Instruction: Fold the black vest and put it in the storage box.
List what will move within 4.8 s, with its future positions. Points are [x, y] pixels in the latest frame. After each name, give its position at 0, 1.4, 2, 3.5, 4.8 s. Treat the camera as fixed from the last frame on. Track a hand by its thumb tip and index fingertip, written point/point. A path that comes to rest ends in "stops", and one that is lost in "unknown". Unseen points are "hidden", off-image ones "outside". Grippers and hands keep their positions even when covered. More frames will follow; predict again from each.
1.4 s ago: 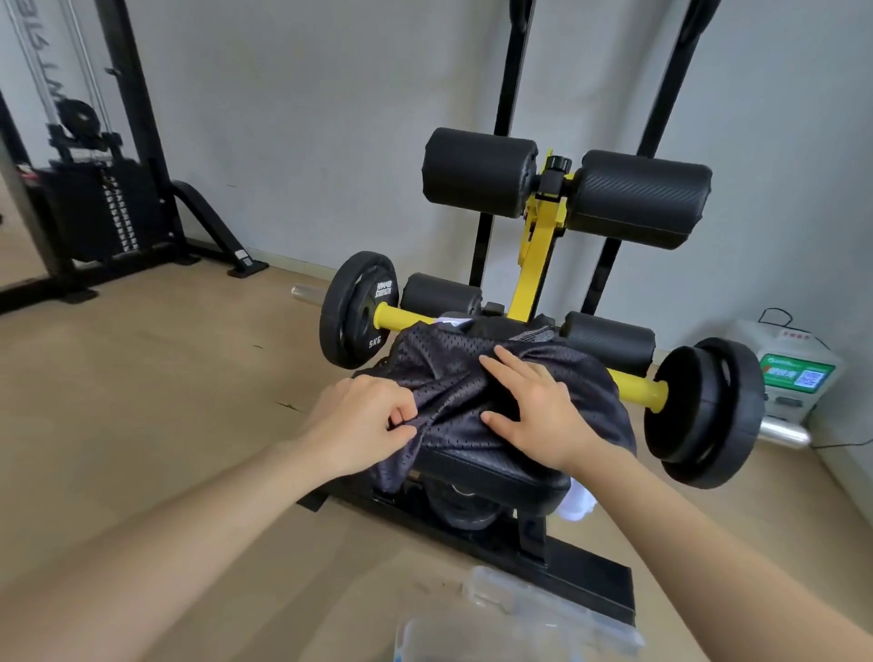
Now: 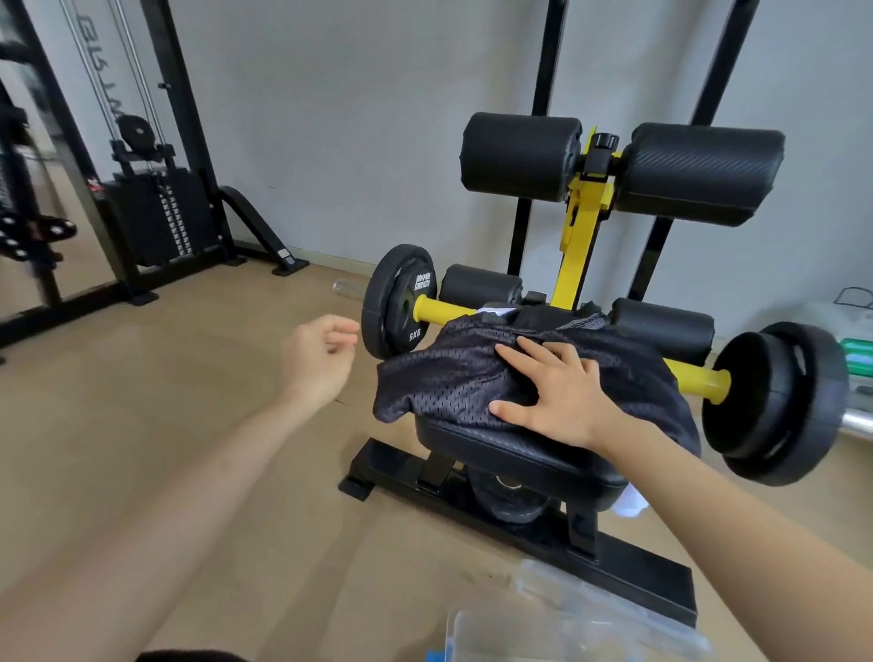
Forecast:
black mesh vest: [502, 375] [557, 360] [566, 378] [575, 378] [560, 366]
left hand: [342, 345]/[360, 329] [571, 414]/[575, 387] [529, 405]/[529, 400] [562, 342]/[569, 319] [578, 428]/[585, 368]
right hand: [494, 403]/[498, 345] [651, 395]/[646, 378] [681, 439]/[689, 449] [621, 393]/[618, 339] [649, 401]/[643, 360]

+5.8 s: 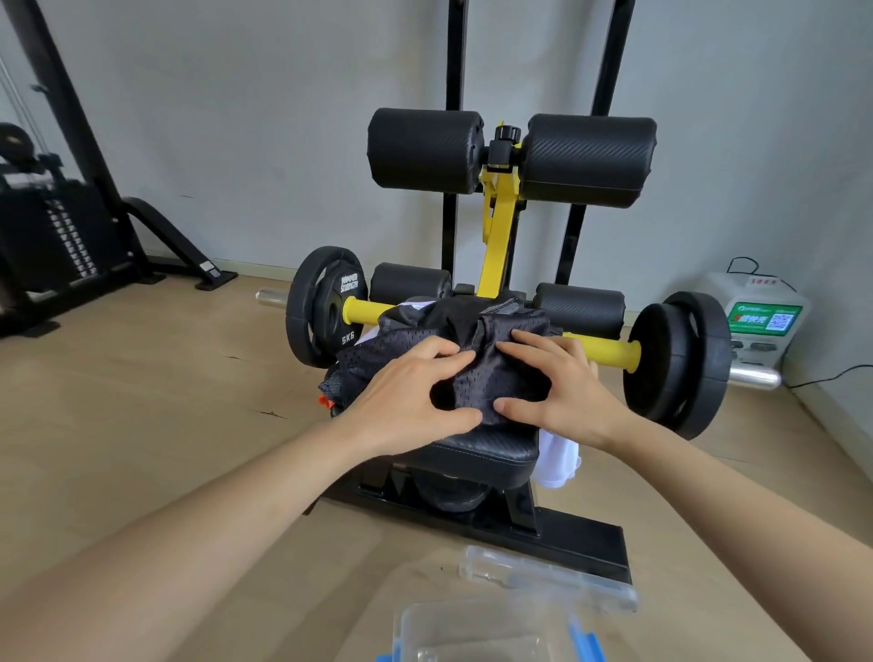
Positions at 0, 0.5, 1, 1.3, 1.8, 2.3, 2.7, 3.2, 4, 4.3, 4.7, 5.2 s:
black mesh vest: [475, 371] [414, 380] [436, 384] [443, 378] [497, 378] [460, 397] [475, 389] [501, 389] [440, 410] [449, 402] [451, 415] [482, 444]
left hand: [479, 411]/[473, 344] [347, 386]/[347, 341] [385, 419]/[397, 379] [406, 427]/[416, 372] [468, 448]/[478, 401] [423, 435]/[434, 408] [445, 406]/[457, 381] [490, 446]/[488, 358] [403, 440]/[401, 416] [428, 416]/[429, 388] [441, 466]/[441, 416] [472, 438]/[480, 356]
right hand: [498, 403]/[497, 340] [449, 401]/[449, 346] [493, 382]/[498, 346] [483, 387]/[477, 336] [567, 370]/[557, 314] [501, 379]/[482, 315] [535, 369]/[518, 307] [564, 379]/[550, 319] [459, 395]/[437, 348] [473, 410]/[484, 373] [462, 442]/[489, 426] [514, 442]/[517, 412]

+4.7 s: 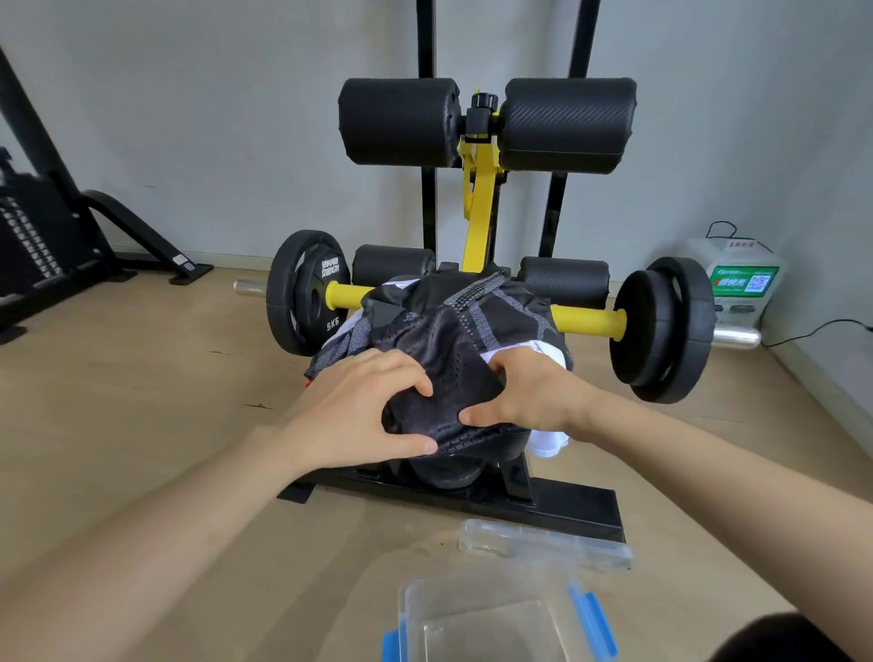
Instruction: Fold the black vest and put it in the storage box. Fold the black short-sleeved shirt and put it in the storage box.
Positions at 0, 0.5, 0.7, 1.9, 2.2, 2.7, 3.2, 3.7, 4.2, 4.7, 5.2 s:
black mesh vest: [443, 389] [486, 421] [490, 418] outside outside stops
black short-sleeved shirt with gray pattern: [464, 306] [464, 306] [464, 306] [464, 306] [464, 306] [464, 306] [460, 317] [439, 320] [464, 284] [590, 293] [656, 351]
left hand: [436, 442]/[433, 392] [466, 412]/[469, 329] [462, 413]/[446, 366] [441, 650]/[430, 631] [442, 629]/[444, 615] [481, 491]/[489, 478] [422, 359]/[411, 322] [368, 326]/[360, 325] [436, 241]/[448, 240] [499, 337]/[502, 307] [493, 363]/[479, 345]
right hand: [456, 417]/[482, 400] [507, 413]/[509, 383] [517, 408]/[517, 380] [526, 630]/[530, 595] [542, 632]/[536, 618] [540, 475]/[553, 486] [518, 349]/[526, 318] [516, 352]/[512, 343] [502, 314]/[527, 223] [638, 264]/[642, 268] [700, 280]/[702, 279]

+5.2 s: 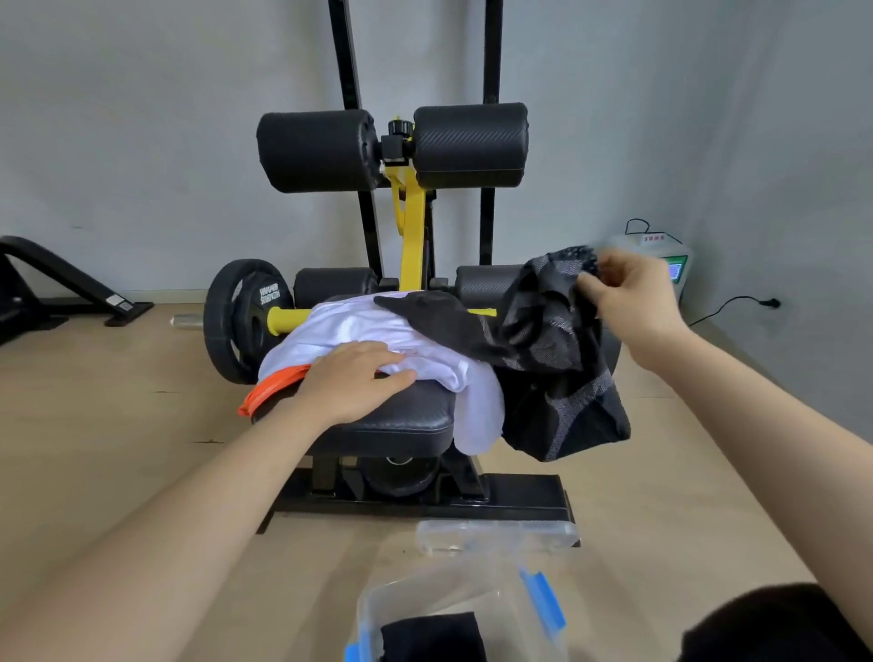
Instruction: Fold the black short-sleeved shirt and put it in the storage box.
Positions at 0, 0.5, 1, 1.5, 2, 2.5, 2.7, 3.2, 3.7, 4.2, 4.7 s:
black short-sleeved shirt with gray pattern: [546, 341] [539, 385] [507, 360] [531, 469] [440, 410] [474, 463] [448, 459] [447, 437] [434, 461] [382, 463] [399, 457]
left hand: [413, 368]/[404, 353] [517, 355]/[528, 332] [496, 285]/[493, 292] [501, 393]/[501, 392] [392, 312]/[403, 321] [462, 388]/[469, 373] [434, 365]/[442, 360] [364, 383]/[406, 336] [399, 357]/[421, 350] [361, 336]/[378, 342] [333, 335]/[340, 338]
right hand: [576, 276]/[574, 275] [538, 317]/[541, 329] [512, 317]/[511, 311] [545, 311]/[575, 328] [532, 335]/[540, 316] [470, 380]/[458, 347] [477, 382]/[468, 357] [483, 377]/[501, 373] [472, 422]/[461, 390] [463, 423]/[453, 408] [493, 393]/[480, 388]

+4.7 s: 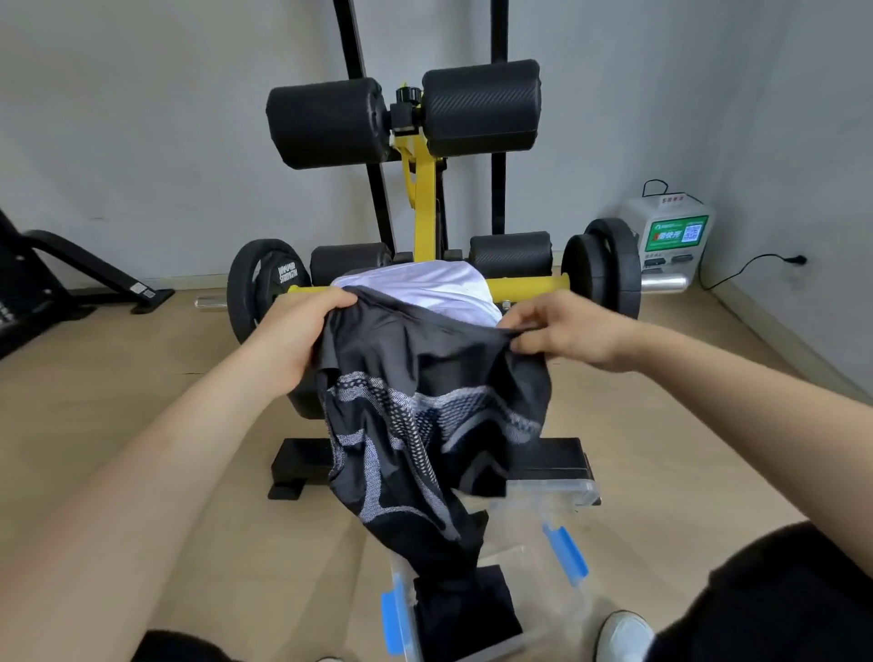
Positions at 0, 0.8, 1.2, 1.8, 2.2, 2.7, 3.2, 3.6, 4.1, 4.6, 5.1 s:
black short-sleeved shirt with gray pattern: [426, 416] [464, 444] [476, 446] [466, 437] [465, 445] [441, 406] [443, 433] [444, 450] [416, 428] [397, 364] [392, 352]
left hand: [358, 301]/[364, 305] [456, 317]/[460, 315] [440, 364]/[466, 307] [405, 367]/[405, 350] [375, 377]/[374, 363] [356, 289]/[352, 297] [353, 326]/[347, 328] [334, 352]/[320, 366] [287, 297]/[282, 311] [226, 174]/[247, 198] [269, 206]/[267, 215]
right hand: [514, 352]/[502, 347] [453, 346]/[449, 308] [479, 365]/[454, 331] [521, 313]/[513, 305] [539, 321]/[530, 318] [553, 313]/[542, 318] [525, 276]/[528, 293] [541, 313]/[562, 321] [523, 278]/[542, 296] [487, 150]/[483, 160] [458, 180]/[467, 184]

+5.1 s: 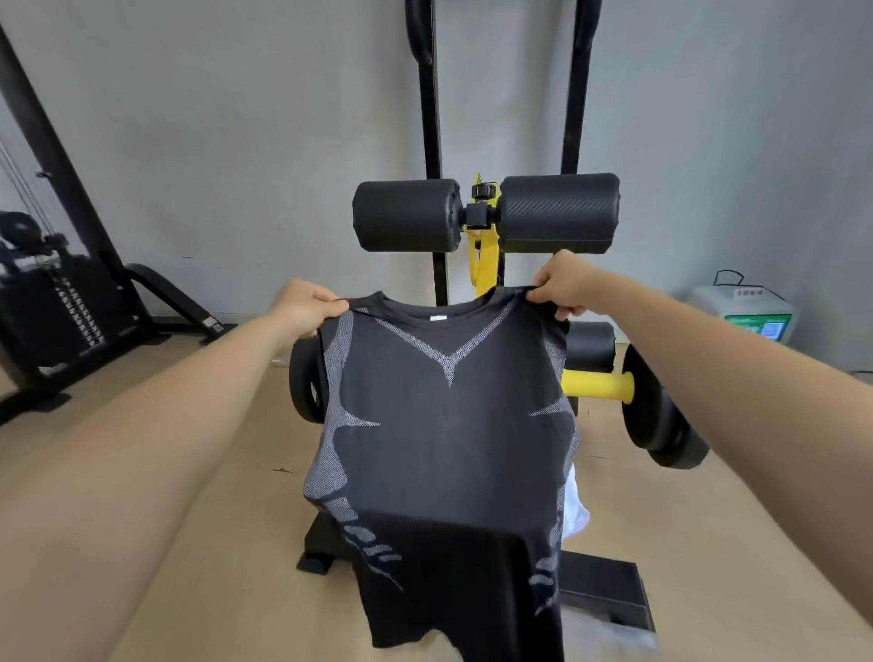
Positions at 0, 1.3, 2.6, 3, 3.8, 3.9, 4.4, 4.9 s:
black short-sleeved shirt with gray pattern: [447, 464] [448, 448] [444, 450] [450, 459] [479, 473] [480, 470] [459, 467] [460, 464]
left hand: [347, 304]/[344, 311] [361, 331]/[362, 325] [491, 525]/[499, 479] [482, 525]/[482, 512] [518, 559]/[514, 547] [544, 567]/[533, 540] [573, 524]/[568, 526] [553, 508]/[566, 514]
right hand: [532, 297]/[541, 302] [510, 326]/[508, 325] [552, 489]/[562, 466] [554, 497]/[575, 503] [614, 504]/[616, 487] [615, 503]/[608, 471] [601, 508]/[573, 479] [564, 526]/[578, 509]

